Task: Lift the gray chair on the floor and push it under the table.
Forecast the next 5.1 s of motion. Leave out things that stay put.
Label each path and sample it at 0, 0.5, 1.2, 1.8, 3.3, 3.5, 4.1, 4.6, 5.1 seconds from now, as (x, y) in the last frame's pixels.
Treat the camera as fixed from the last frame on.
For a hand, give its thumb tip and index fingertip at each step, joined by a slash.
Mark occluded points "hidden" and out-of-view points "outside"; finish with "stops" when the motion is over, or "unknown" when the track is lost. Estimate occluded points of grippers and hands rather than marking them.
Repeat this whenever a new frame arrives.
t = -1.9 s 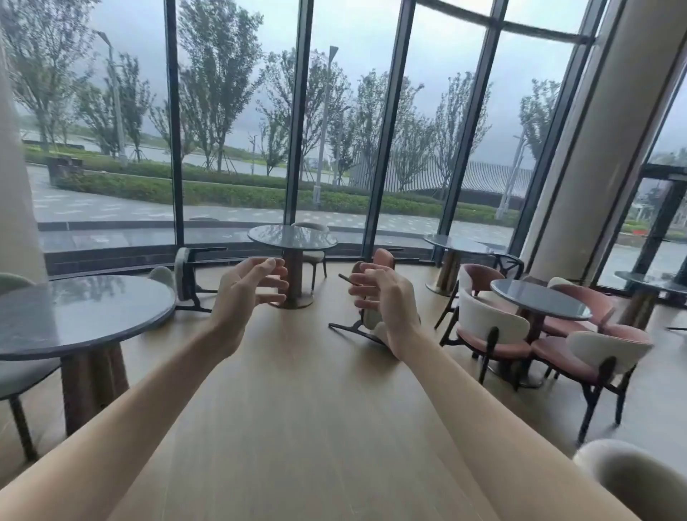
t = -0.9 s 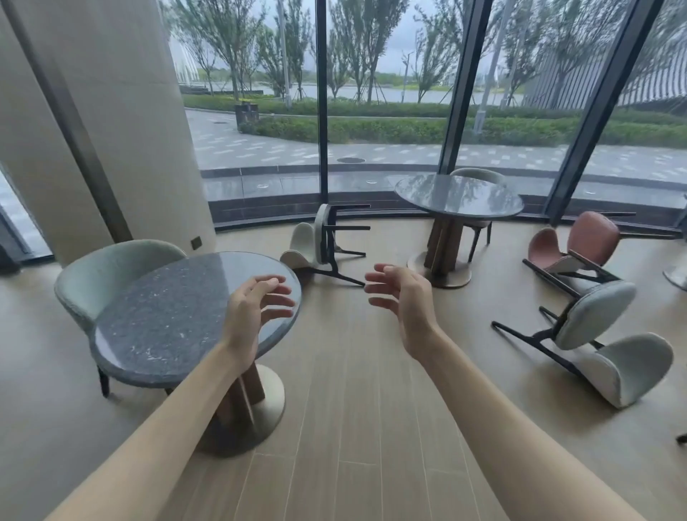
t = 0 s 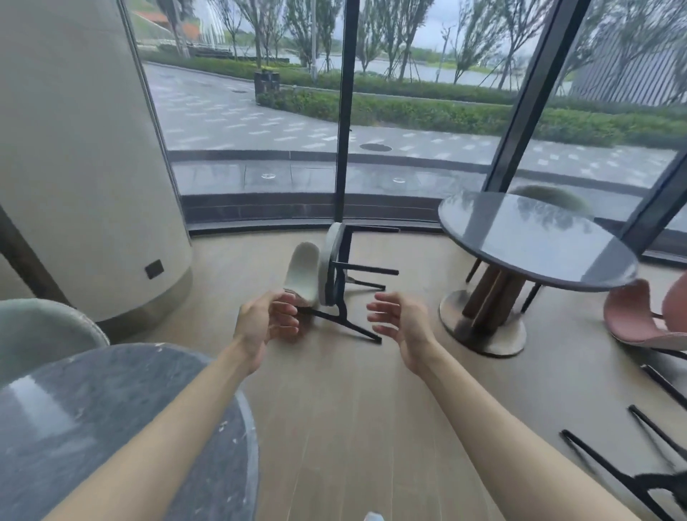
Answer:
gray upholstered chair: (327, 277) (327, 277) (327, 277) (327, 277) (327, 277) (327, 277) (304, 289) (306, 263) (342, 231)
left hand: (282, 295)/(295, 303) (242, 225)/(249, 227) (267, 180)/(269, 181) (299, 179)/(300, 180) (280, 230)/(277, 237) (275, 253)/(273, 254) (290, 275)/(289, 282) (292, 251)/(290, 254) (325, 213)/(319, 220)
right hand: (385, 298)/(371, 299) (293, 222)/(288, 223) (294, 189)/(291, 190) (313, 192)/(311, 192) (272, 237)/(269, 242) (272, 261)/(270, 267) (282, 293)/(281, 299) (281, 265)/(273, 275) (314, 230)/(304, 245)

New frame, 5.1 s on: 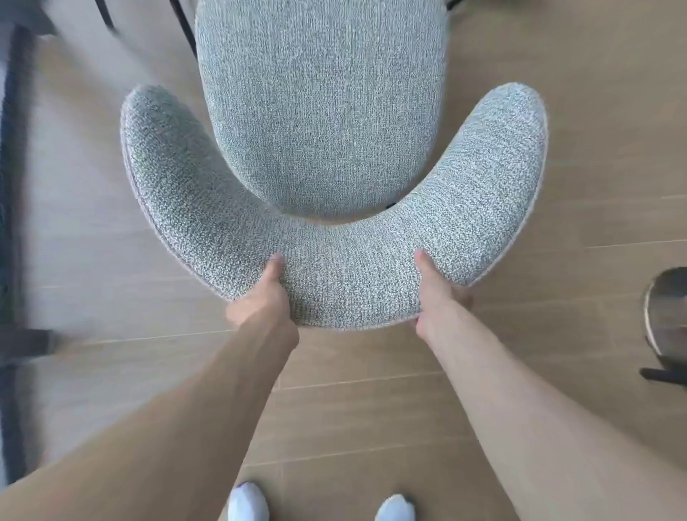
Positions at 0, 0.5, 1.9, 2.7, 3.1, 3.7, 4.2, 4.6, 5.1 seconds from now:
gray upholstered chair: (331, 183) (331, 118) (322, 16) (326, 29) (326, 29) (320, 50) (320, 83) (308, 77) (304, 70)
left hand: (275, 244)/(260, 289) (269, 181)/(249, 232) outside/(224, 8) outside outside (315, 63)/(307, 84) (317, 81)/(303, 105) (296, 77)/(286, 100) (298, 67)/(283, 91)
right hand: (423, 246)/(445, 284) (417, 182)/(446, 227) outside/(427, 5) outside outside (330, 67)/(340, 82) (328, 89)/(338, 103) (311, 91)/(321, 106) (303, 73)/(322, 88)

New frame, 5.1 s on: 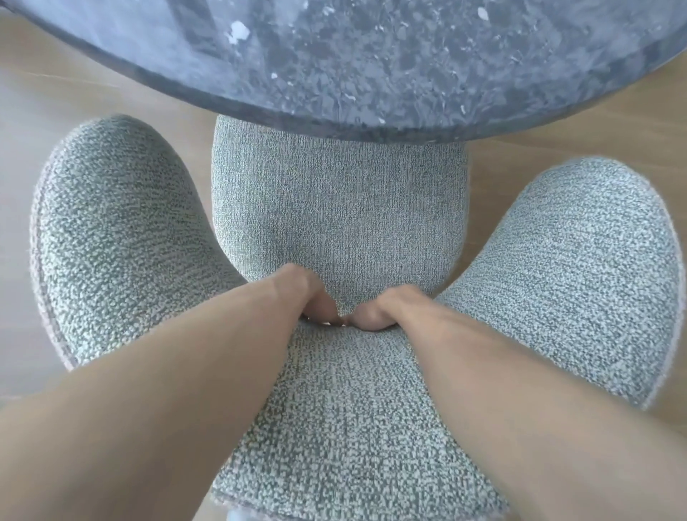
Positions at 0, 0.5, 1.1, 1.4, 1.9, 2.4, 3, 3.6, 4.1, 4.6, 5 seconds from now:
gray upholstered chair: (349, 279) (435, 143) stops
left hand: (342, 323)/(314, 331) (377, 93)/(397, 126) unknown
right hand: (347, 319)/(370, 309) (432, 93)/(398, 122) unknown

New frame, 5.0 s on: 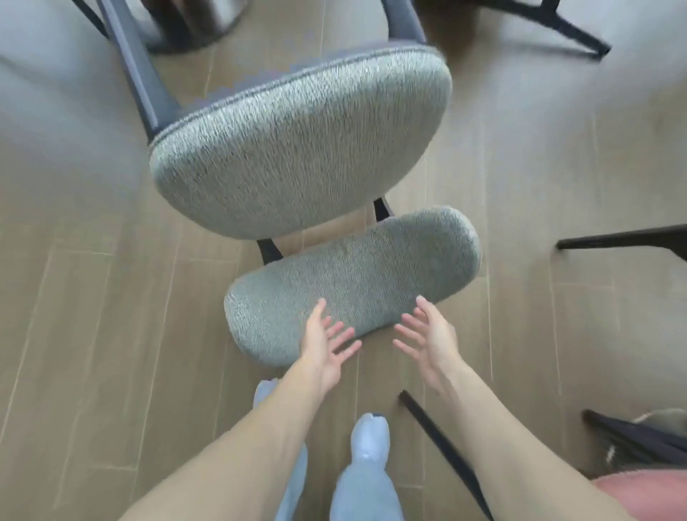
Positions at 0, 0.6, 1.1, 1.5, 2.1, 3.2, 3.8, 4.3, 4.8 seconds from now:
gray upholstered chair: (322, 193) (322, 193) (338, 295) (316, 270) outside outside outside outside outside
left hand: (329, 300)/(335, 317) (341, 327)/(339, 337) (337, 331)/(333, 334) (317, 326)/(313, 333) (186, 63)/(182, 114) outside outside outside unknown
right hand: (414, 301)/(410, 308) (379, 319)/(388, 328) (383, 310)/(388, 309) (379, 308)/(387, 308) (329, 40)/(375, 87) outside outside outside unknown

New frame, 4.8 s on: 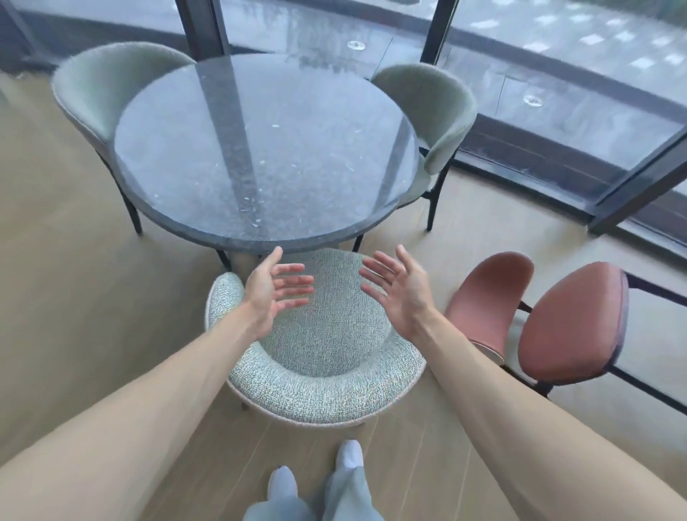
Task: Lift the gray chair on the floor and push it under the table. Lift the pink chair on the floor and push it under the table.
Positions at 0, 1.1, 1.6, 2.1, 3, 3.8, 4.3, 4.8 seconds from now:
gray upholstered chair: (322, 338) (314, 350) (316, 349) (309, 353) (310, 343) (313, 337) stops
left hand: (283, 249)/(305, 271) (315, 376)/(296, 378) (300, 379)/(293, 387) (303, 383)/(295, 392) (311, 366)/(300, 378) (289, 260)/(299, 265) (259, 260)/(284, 246) (577, 225)/(560, 207)
right hand: (396, 248)/(373, 256) (309, 374)/(320, 377) (325, 381)/(322, 386) (327, 378)/(323, 383) (329, 368)/(331, 373) (313, 260)/(309, 271) (385, 255)/(363, 254) outside/(633, 243)

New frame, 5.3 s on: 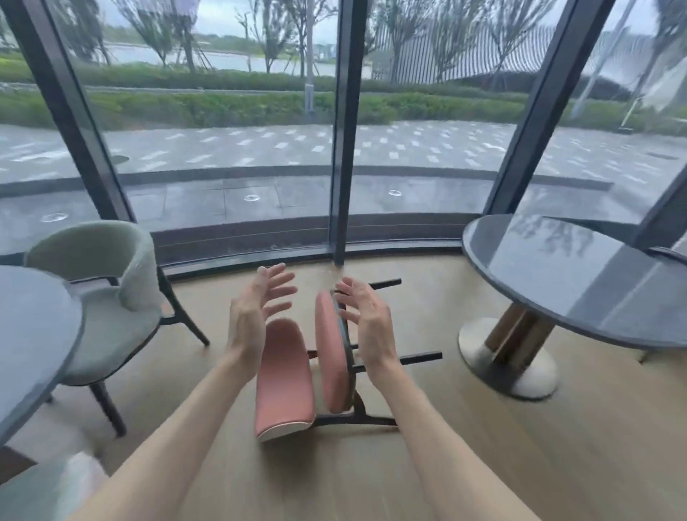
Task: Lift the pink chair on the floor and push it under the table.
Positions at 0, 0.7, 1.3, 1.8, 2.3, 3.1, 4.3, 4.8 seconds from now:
pink chair: (320, 365) (320, 365) (320, 365) (320, 365) (320, 365) (320, 365) (305, 371) (332, 334)
left hand: (263, 268)/(289, 267) (292, 223)/(308, 234) (304, 230)/(312, 241) (305, 258)/(307, 268) (284, 294)/(284, 303) (266, 374)/(262, 378) (273, 359)/(265, 360) (290, 314)/(279, 322)
right hand: (356, 282)/(340, 279) (363, 245)/(354, 245) (344, 248)/(337, 248) (331, 300)/(326, 299) (298, 322)/(293, 324) (266, 396)/(258, 405) (276, 394)/(268, 407) (294, 355)/(281, 370)

